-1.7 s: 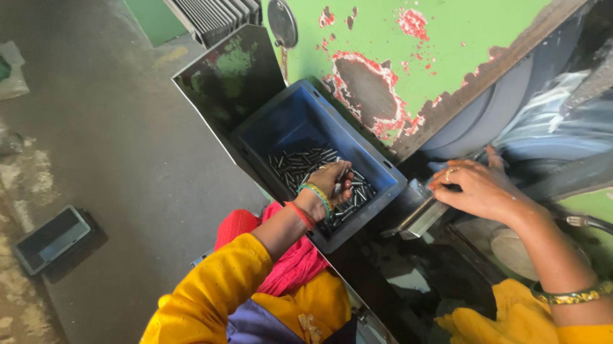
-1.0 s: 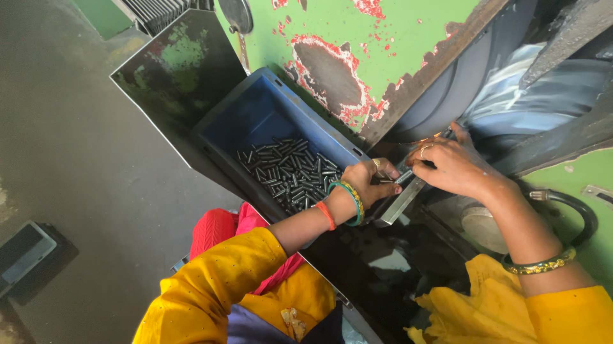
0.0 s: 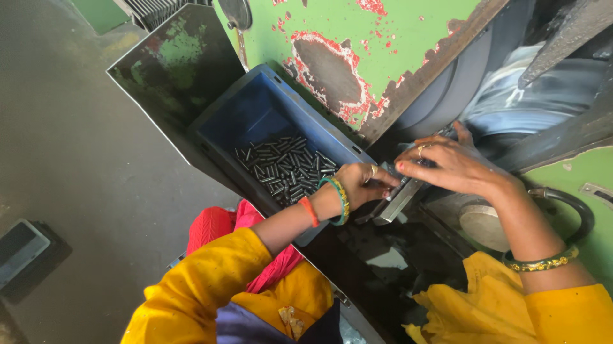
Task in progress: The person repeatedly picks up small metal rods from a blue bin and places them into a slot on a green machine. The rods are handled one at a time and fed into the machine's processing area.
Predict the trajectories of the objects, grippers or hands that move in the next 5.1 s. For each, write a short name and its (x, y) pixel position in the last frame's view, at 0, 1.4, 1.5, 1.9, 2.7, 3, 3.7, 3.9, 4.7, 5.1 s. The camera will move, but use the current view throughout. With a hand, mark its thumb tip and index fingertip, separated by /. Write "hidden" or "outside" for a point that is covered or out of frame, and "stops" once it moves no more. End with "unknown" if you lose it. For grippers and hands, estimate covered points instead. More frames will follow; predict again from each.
handful of small metal rods: hidden hidden hidden hidden hidden hidden (306, 169) (314, 151) (337, 178) (330, 163)
left hand: (386, 194)/(396, 181) (387, 196)/(392, 187) (389, 194)/(393, 186) (391, 188)/(396, 180) (335, 192)/(311, 171) (328, 194)/(306, 166) (313, 175)/(311, 169) (317, 155)/(314, 161) (347, 189)/(344, 184) (345, 169)/(339, 162)
right hand: (405, 171)/(403, 162) (403, 189)/(398, 175) (402, 191)/(397, 176) (404, 193)/(403, 175) (402, 178)/(400, 174) (404, 180)/(401, 176) stops

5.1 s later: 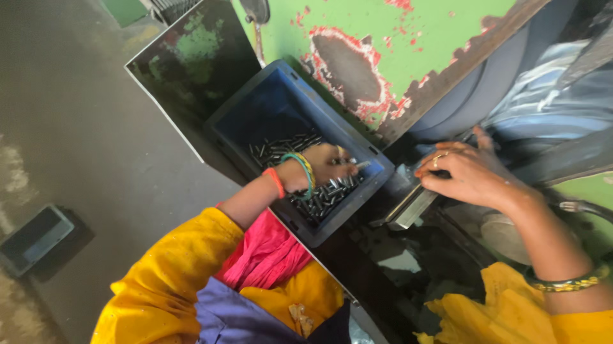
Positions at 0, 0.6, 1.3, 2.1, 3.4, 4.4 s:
handful of small metal rods: (347, 164) (314, 151) (334, 166) (402, 183) (387, 183) (400, 180)
left hand: (362, 171)/(356, 164) (309, 136)/(323, 134) (340, 153)/(349, 145) (416, 188)/(417, 183) (400, 183)/(401, 181) (405, 168)/(411, 172)

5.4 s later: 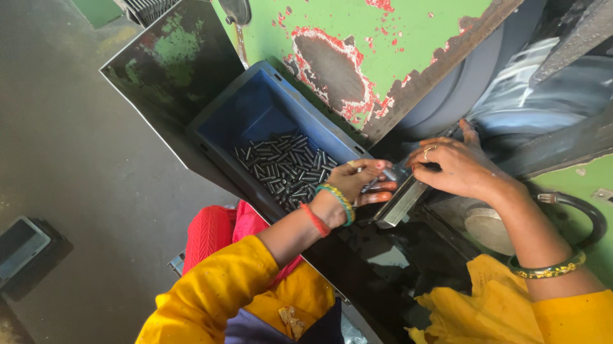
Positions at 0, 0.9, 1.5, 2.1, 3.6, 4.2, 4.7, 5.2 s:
handful of small metal rods: (374, 182) (338, 158) (346, 175) (390, 181) (388, 184) (384, 184) (374, 176) (384, 185)
left hand: (376, 165)/(384, 169) (333, 128)/(346, 135) (356, 174)/(361, 169) (397, 178)/(402, 182) (396, 180)/(404, 174) (398, 193)/(398, 186) (378, 187)/(385, 161) (400, 189)/(399, 188)
right hand: (416, 173)/(413, 168) (411, 180)/(406, 174) (417, 172)/(413, 168) (416, 169)/(413, 165) (408, 183)/(408, 166) (417, 175)/(412, 172) (412, 183)/(408, 174) (413, 174)/(408, 168)

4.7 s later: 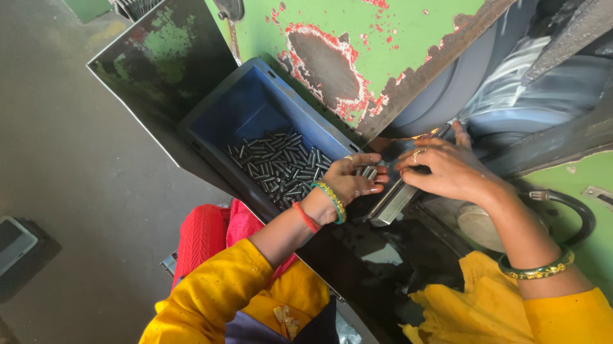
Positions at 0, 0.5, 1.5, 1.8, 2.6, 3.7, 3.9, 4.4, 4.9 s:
handful of small metal rods: (369, 174) (378, 183) (384, 177) (369, 161) (398, 188) hidden hidden hidden hidden
left hand: (372, 184)/(379, 159) (394, 187)/(394, 185) (392, 180)/(394, 173) (378, 173)/(385, 140) (388, 193)/(405, 174) (303, 142)/(252, 125) (302, 166)/(262, 135) (291, 168)/(271, 142) (289, 153)/(291, 138)
right hand: (406, 181)/(402, 172) (407, 172)/(402, 166) (406, 175)/(403, 164) (410, 179)/(407, 174) (416, 166)/(411, 165) (408, 167)/(405, 160) stops

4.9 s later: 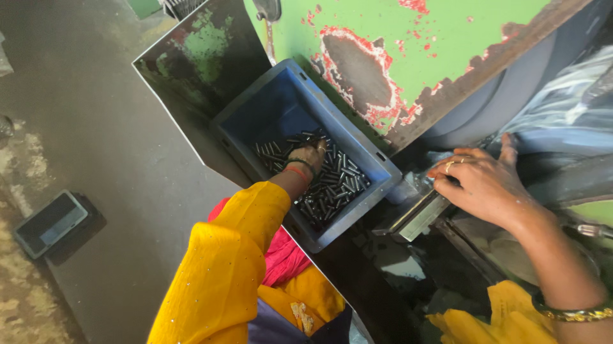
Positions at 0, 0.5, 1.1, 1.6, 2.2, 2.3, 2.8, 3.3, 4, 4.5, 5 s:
handful of small metal rods: (316, 146) (325, 152) (343, 166) (339, 153) (412, 185) (414, 186) (351, 164) (359, 181) (415, 194) (400, 190) (416, 191)
left hand: (318, 154)/(322, 139) (329, 140)/(336, 137) (351, 160)/(357, 152) (343, 147)/(347, 141) (428, 196)/(425, 188) (430, 189)/(427, 189) (350, 145)/(363, 152) (363, 179)/(372, 171) (429, 189)/(433, 186) (415, 189)/(415, 187) (419, 174)/(429, 178)
right hand: (438, 185)/(435, 179) (444, 183)/(441, 178) (445, 183)/(443, 178) (443, 181)/(442, 178) (446, 179)/(442, 174) (444, 180)/(438, 174) (442, 187)/(438, 179) (450, 183)/(442, 179) (437, 192)/(437, 174) (442, 190)/(437, 182) (434, 198)/(434, 181)

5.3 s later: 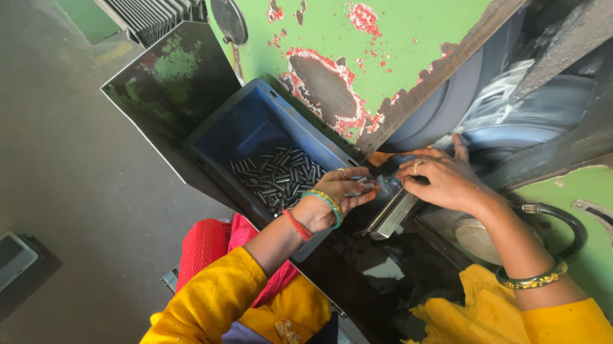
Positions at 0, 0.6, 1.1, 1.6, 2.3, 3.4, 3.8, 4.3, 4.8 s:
handful of small metal rods: (362, 183) (391, 191) (372, 202) (326, 179) (387, 200) hidden hidden hidden hidden
handful of small metal rods: hidden hidden hidden hidden hidden hidden hidden (303, 207) (302, 175)
left hand: (361, 185)/(368, 171) (392, 191)/(397, 184) (379, 210)/(385, 203) (325, 159)/(327, 162) (387, 206)/(388, 196) (295, 231)/(307, 201) (303, 226)/(312, 203) (290, 219)/(302, 210) (301, 163)/(308, 161)
right hand: (405, 187)/(402, 181) (412, 175)/(404, 170) (400, 186)/(399, 174) (397, 199)/(393, 189) (407, 184)/(403, 181) (397, 194)/(394, 188) (395, 194)/(393, 188) (396, 194)/(395, 189) (401, 193)/(398, 186)

